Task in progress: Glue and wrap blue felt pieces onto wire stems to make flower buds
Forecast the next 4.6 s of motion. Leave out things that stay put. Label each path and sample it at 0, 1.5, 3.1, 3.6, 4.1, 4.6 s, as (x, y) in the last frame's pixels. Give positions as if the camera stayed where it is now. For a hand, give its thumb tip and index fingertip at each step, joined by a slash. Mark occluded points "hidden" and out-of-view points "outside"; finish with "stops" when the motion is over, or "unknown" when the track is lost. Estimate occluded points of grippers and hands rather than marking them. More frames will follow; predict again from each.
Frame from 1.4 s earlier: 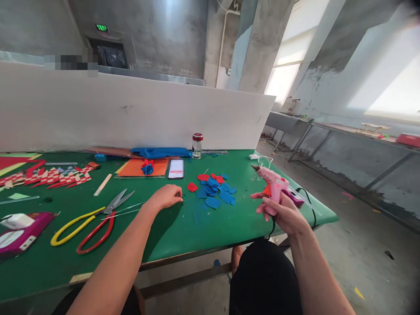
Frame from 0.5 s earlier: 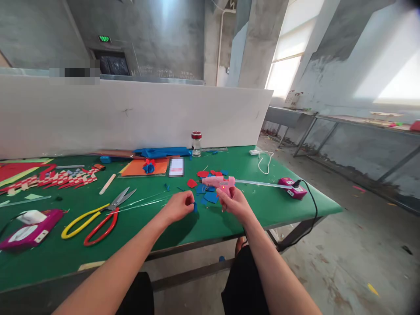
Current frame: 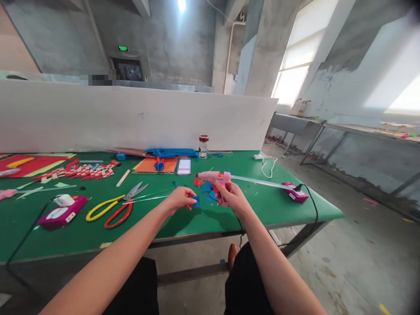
pink hot glue gun: (217, 179) (220, 197) hidden (218, 197) (212, 195) (214, 198)
left hand: (200, 202)/(197, 200) (183, 210)/(199, 211) (181, 213)/(199, 210) stops
right hand: (215, 181)/(217, 192) (222, 197)/(218, 206) unknown

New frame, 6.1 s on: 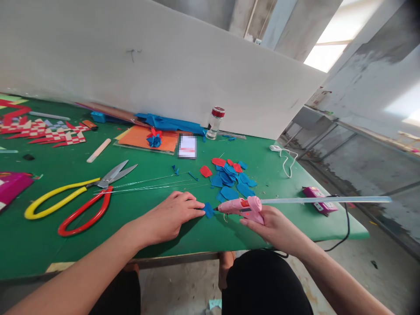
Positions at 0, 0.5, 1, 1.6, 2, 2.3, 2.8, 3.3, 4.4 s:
pink hot glue gun: (242, 207) (244, 208) (241, 210) (241, 209) (255, 207) (306, 192) (292, 195) (291, 199) (293, 202)
right hand: (241, 219)/(227, 212) (243, 221)/(231, 215) (241, 221)/(227, 215) (241, 220)/(227, 215) (254, 218)/(248, 219) (301, 196)/(294, 202) (289, 196)/(297, 212) (288, 203)/(295, 214) (228, 185)/(221, 187)

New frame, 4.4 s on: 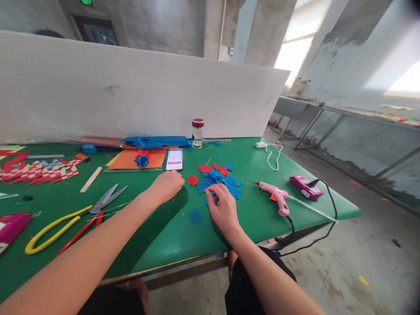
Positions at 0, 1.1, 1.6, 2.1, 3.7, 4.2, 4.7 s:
right hand: (209, 191)/(204, 193) (206, 195)/(202, 197) (223, 184)/(217, 186) (218, 182)/(212, 182) (218, 183)/(211, 184) (221, 184)/(215, 185) (222, 183)/(218, 180)

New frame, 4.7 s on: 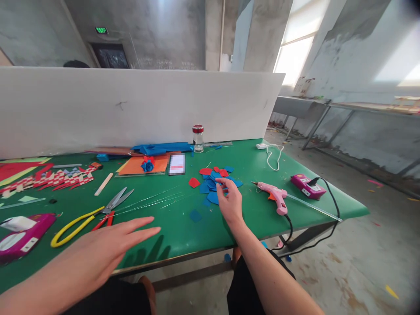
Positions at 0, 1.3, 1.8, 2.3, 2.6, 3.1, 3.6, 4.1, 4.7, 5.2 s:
thin wire stem: hidden hidden hidden hidden hidden hidden hidden (166, 191) (159, 193) (189, 216)
right hand: (219, 184)/(216, 181) (188, 205)/(189, 189) (176, 216)/(176, 215) (179, 217)/(180, 229) (169, 235)/(178, 241) (162, 252)/(179, 252) (163, 252)/(181, 250) (165, 250)/(180, 250) (181, 212)/(183, 217) (188, 199)/(189, 203)

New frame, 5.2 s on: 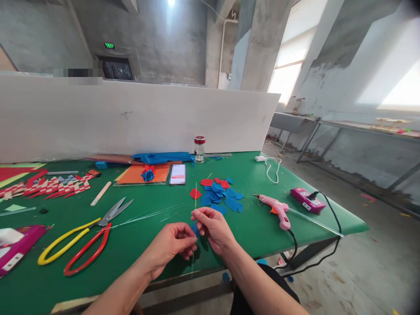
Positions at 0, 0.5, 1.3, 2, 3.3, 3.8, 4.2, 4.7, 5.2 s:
thin wire stem: (194, 229) (186, 225) (189, 237) (193, 230) (193, 232) (191, 230) (195, 223) (195, 227) (193, 229)
left hand: (201, 236)/(195, 240) (186, 221)/(191, 215) (187, 221)/(186, 225) (187, 237)/(182, 245) (201, 238)/(198, 244) (199, 236)/(196, 245) (198, 236)/(192, 245) (198, 238)/(194, 246) (199, 239)/(190, 244)
right hand: (194, 211)/(193, 215) (184, 228)/(187, 234) (183, 228)/(188, 232) (188, 220)/(190, 225) (187, 227)/(191, 229) (191, 221)/(191, 228) (190, 221)/(196, 226) (191, 220)/(192, 226) (193, 218)/(198, 225)

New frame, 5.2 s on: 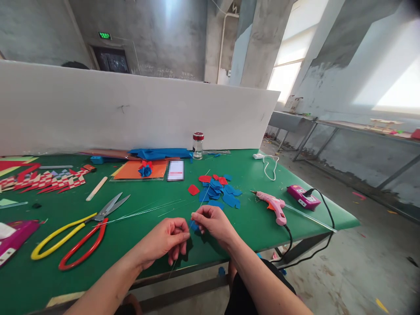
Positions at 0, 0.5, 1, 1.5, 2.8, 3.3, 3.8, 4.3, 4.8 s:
pink hot glue gun: (274, 204) (274, 204) (271, 205) (230, 217) (202, 229) (199, 229) (194, 231) (199, 226) (200, 227)
thin wire stem: (191, 224) (155, 205) (148, 207) (151, 208) (145, 214) stops
left hand: (196, 234)/(187, 239) (152, 206)/(151, 213) (143, 206)/(144, 207) (164, 206)/(170, 197) (172, 231)/(196, 228) stops
right hand: (190, 213)/(195, 221) (258, 194)/(261, 202) (272, 208)/(279, 213) (249, 225)/(247, 216) (220, 231)/(223, 233) (220, 231)/(221, 233) (217, 230)/(212, 232) (219, 226)/(221, 235) (218, 227)/(222, 234)

